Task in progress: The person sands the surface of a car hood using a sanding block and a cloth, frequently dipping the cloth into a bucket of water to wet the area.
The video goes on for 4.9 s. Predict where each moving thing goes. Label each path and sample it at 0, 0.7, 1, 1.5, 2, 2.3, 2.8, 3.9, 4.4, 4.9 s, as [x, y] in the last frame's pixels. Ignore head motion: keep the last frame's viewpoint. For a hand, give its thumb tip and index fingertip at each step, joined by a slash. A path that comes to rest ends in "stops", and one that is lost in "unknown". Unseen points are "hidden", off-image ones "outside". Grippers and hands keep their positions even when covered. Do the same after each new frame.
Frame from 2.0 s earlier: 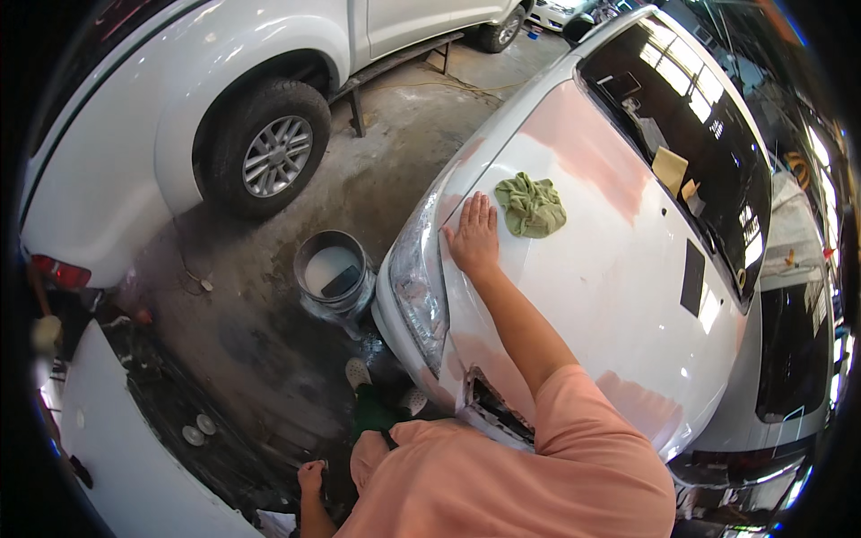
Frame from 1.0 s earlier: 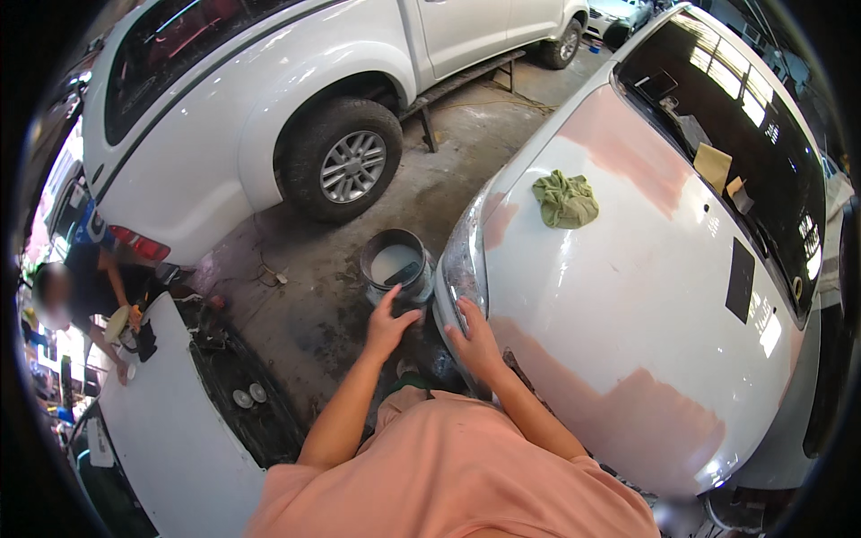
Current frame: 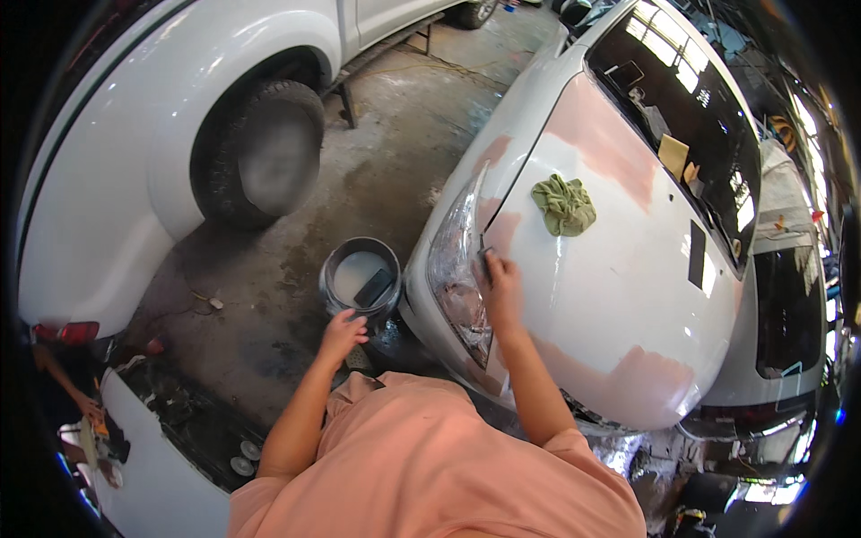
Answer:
brown sanding block: [487, 264] [521, 229] [516, 241] [531, 205] [520, 205] [512, 209] [518, 185] [529, 220] [511, 254] [534, 206]
curled black sandpaper piece: [487, 264] [521, 229] [516, 241] [531, 205] [520, 205] [512, 209] [518, 185] [529, 220] [511, 254] [534, 206]
left hand: [362, 316]/[355, 309] [305, 382]/[298, 382] [308, 392]/[307, 396] [305, 388]/[305, 391] [306, 396]/[305, 397] [305, 397]/[305, 398] [302, 399]/[303, 400] [300, 386]/[301, 387] stops
right hand: [482, 278]/[489, 254] [522, 239]/[523, 217] [515, 251]/[517, 233] [527, 214]/[530, 197] [519, 213]/[521, 194] [511, 215]/[511, 197] [513, 197]/[518, 179] [524, 227]/[526, 210] [513, 257]/[510, 239] [529, 213]/[534, 196]

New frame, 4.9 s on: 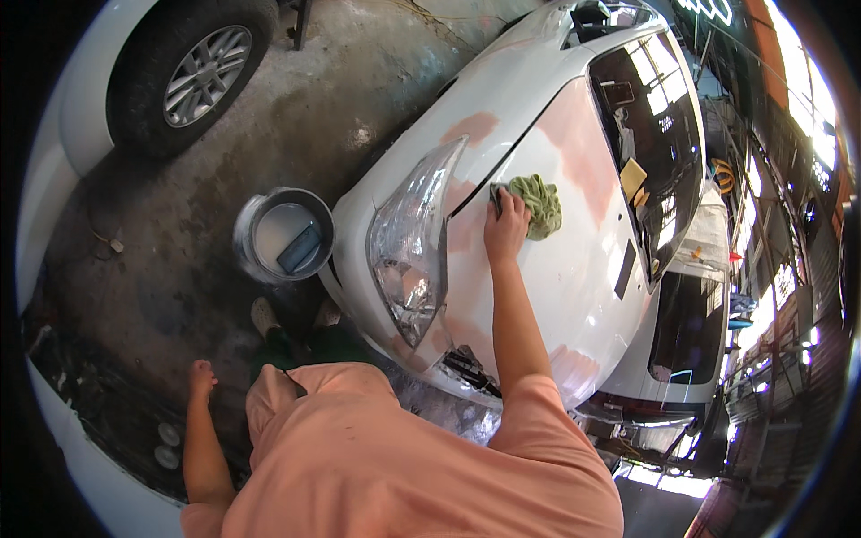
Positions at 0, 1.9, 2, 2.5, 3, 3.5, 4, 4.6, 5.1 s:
brown sanding block: [499, 199] [482, 219] [480, 221] [458, 227] [476, 187] [486, 180] [448, 233] [493, 167] [457, 348]
curled black sandpaper piece: [499, 199] [482, 219] [480, 221] [458, 227] [476, 187] [486, 180] [448, 233] [493, 167] [457, 348]
left hand: [207, 362]/[209, 363] [208, 349]/[209, 349] [208, 349]/[208, 349] [217, 354]/[218, 354] [213, 359]/[214, 358] [211, 355]/[211, 354] [212, 357]/[213, 357] [207, 349]/[206, 350] [377, 265]/[358, 230]
right hand: [493, 205]/[502, 189] [476, 235]/[479, 214] [475, 235]/[479, 215] [455, 232]/[459, 210] [474, 197]/[477, 177] [480, 191]/[485, 172] [449, 249]/[447, 227] [486, 180]/[492, 163] [446, 358]/[463, 340]

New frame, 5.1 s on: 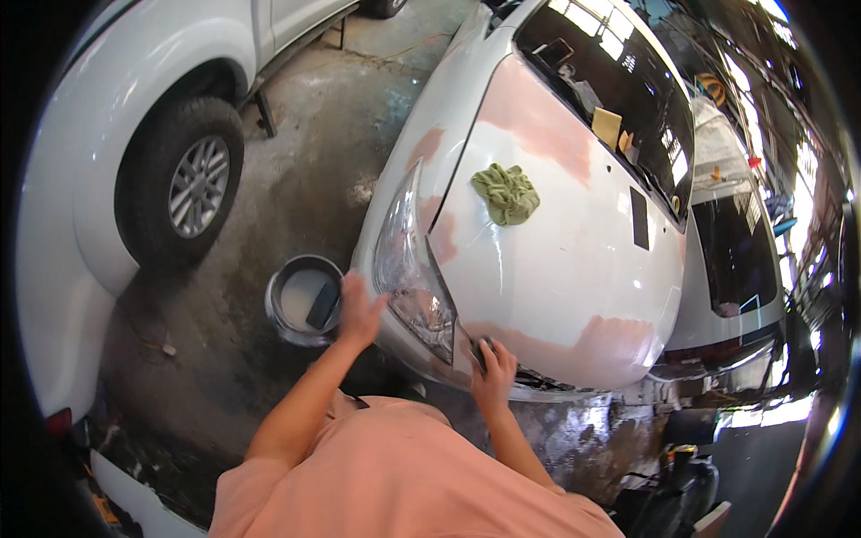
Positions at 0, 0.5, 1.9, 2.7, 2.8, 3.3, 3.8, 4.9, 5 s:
green cloth: [506, 194] [506, 194] [506, 194] [506, 194] [506, 194] [506, 194] [506, 194] [565, 242] [570, 231]
brown sanding block: [482, 352] hidden hidden hidden hidden [516, 439] [510, 442] [507, 438] [505, 437]
curled black sandpaper piece: [482, 352] hidden hidden hidden hidden [518, 440] [513, 442] stops
left hand: [385, 298]/[361, 273] [480, 199]/[456, 171] [463, 278]/[433, 261] [382, 218]/[406, 224] [376, 218]/[401, 223] [393, 253]/[413, 261] [490, 227]/[465, 210] [563, 254]/[564, 235] [568, 246]/[572, 220]
right hand: [474, 365]/[483, 343] [501, 472]/[511, 463] [521, 446]/[527, 438] [509, 444]/[513, 436] [506, 445]/[511, 437] [509, 445]/[514, 436] [505, 446]/[510, 438] [502, 440]/[509, 436] [501, 438]/[508, 434]

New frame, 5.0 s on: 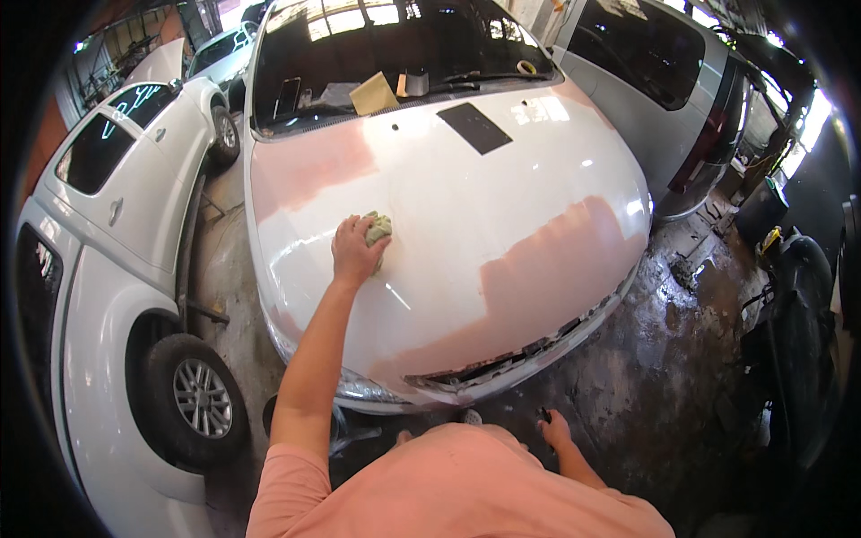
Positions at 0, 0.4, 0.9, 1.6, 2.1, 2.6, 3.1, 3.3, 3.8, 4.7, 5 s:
brown sanding block: [545, 417] [516, 388] [424, 392] [388, 300] [388, 304] [389, 306] [417, 325] [441, 353] [438, 405] [507, 361] [496, 364]
curled black sandpaper piece: [545, 417] [514, 388] [430, 380] [483, 177] [474, 151] stops
curled dark gray sandpaper sheet: [416, 85] [416, 85] [416, 85] [416, 85] [416, 85] [431, 77] [450, 235] [442, 314] [409, 371] [487, 376] [488, 367]
left hand: [388, 242]/[371, 219] [478, 377]/[480, 357] [434, 392]/[432, 374] [371, 292]/[380, 286] [378, 298]/[381, 299] [378, 298]/[380, 299] [399, 316]/[403, 301] [430, 354]/[437, 334] [392, 377]/[406, 363] [459, 375]/[467, 366] [468, 370]/[474, 360]
right hand: [540, 422]/[547, 411] [508, 395]/[522, 379] [441, 376]/[438, 367] [503, 157]/[493, 163] [434, 90]/[439, 87] [438, 84]/[440, 76] [468, 288]/[468, 257] [457, 384]/[460, 341] [456, 437]/[447, 398] [522, 381]/[515, 358] [513, 382]/[507, 354]

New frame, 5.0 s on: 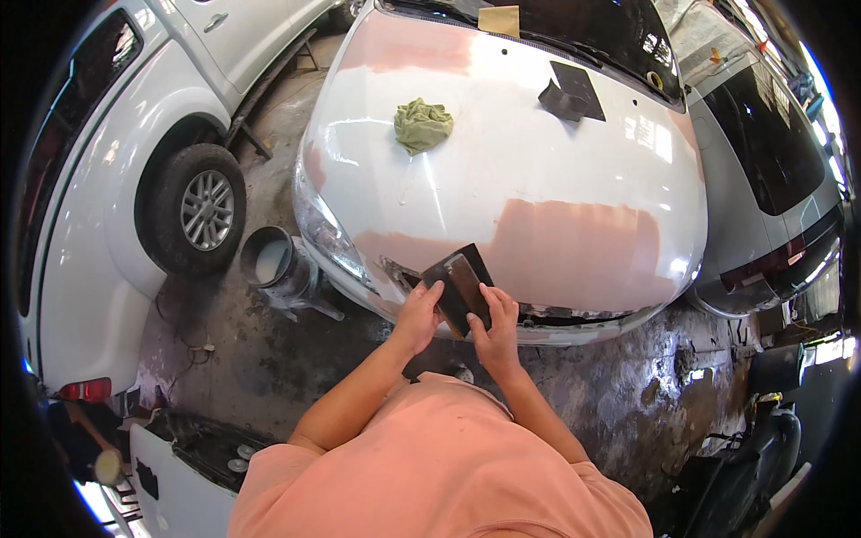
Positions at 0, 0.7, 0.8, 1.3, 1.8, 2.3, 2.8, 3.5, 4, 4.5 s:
green cloth: [422, 126] [422, 126] [422, 126] [422, 126] [422, 126] [422, 126] [422, 126] [407, 156] [281, 282] [271, 284]
brown sanding block: [467, 289] [475, 300] [477, 301] [496, 297] [504, 305] [502, 315] [518, 260] [601, 246] [594, 246] [587, 239]
curled dark gray sandpaper sheet: [457, 286] [475, 295] [479, 296] [492, 296] [504, 302] [508, 313] [518, 258] [598, 244] [590, 243] [583, 235]
left hand: [438, 280]/[450, 275] [453, 292]/[463, 285] [457, 293]/[467, 285] [475, 296]/[484, 288] [485, 303]/[493, 294] [494, 303]/[494, 293] [522, 257]/[509, 249] [417, 176]/[410, 159] [282, 281]/[282, 279] [271, 284]/[271, 275]
right hand: [472, 318]/[482, 286] [476, 328]/[488, 296] [480, 329]/[491, 297] [497, 323]/[513, 295] [508, 330]/[519, 305] [524, 316]/[542, 288] [521, 278]/[535, 250] [595, 254]/[607, 240] [588, 253]/[602, 241] [580, 247]/[596, 236]

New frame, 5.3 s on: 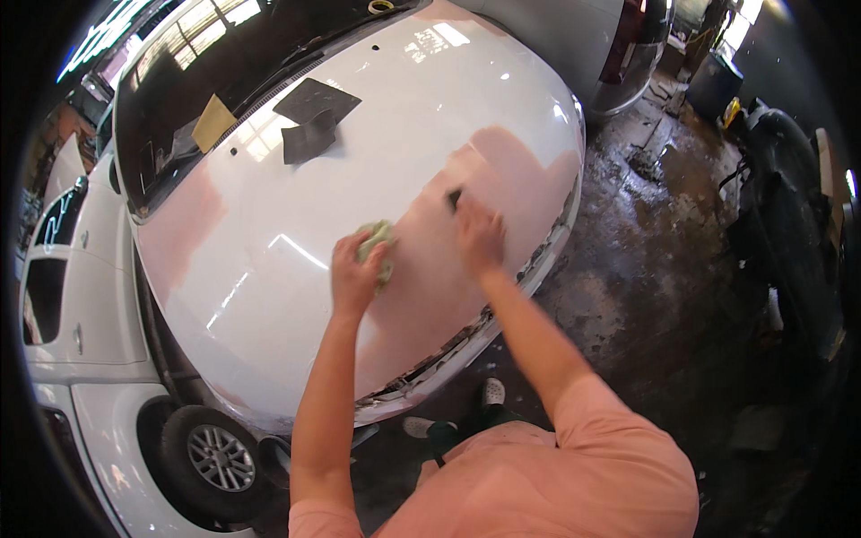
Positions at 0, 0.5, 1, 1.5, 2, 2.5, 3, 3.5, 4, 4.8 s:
green cloth: [377, 247] [418, 224] [427, 221] [426, 220] [435, 218] [430, 218] [423, 220] [412, 223] [412, 223] [420, 220]
brown sanding block: [456, 200] [519, 188] [539, 215] [543, 223] [546, 234] [548, 237] [527, 255] [486, 281] [450, 302] [516, 262]
curled dark gray sandpaper sheet: [456, 200] [519, 188] [539, 215] [543, 223] [546, 234] [548, 237] [527, 255] [486, 281] [450, 302] [516, 262]
left hand: [382, 250]/[368, 229] [423, 246]/[425, 210] [428, 237]/[435, 204] [426, 233]/[432, 200] [434, 234]/[440, 202] [426, 232]/[437, 202] [419, 233]/[428, 203] [411, 236]/[418, 205] [410, 237]/[417, 206] [418, 232]/[426, 201]
right hand: [459, 216]/[461, 196] [513, 204]/[523, 189] [527, 226]/[540, 217] [541, 210]/[559, 197] [544, 219]/[567, 208] [536, 235]/[559, 223] [519, 253]/[540, 241] [475, 283]/[499, 264] [449, 305]/[468, 284] [509, 260]/[534, 245]

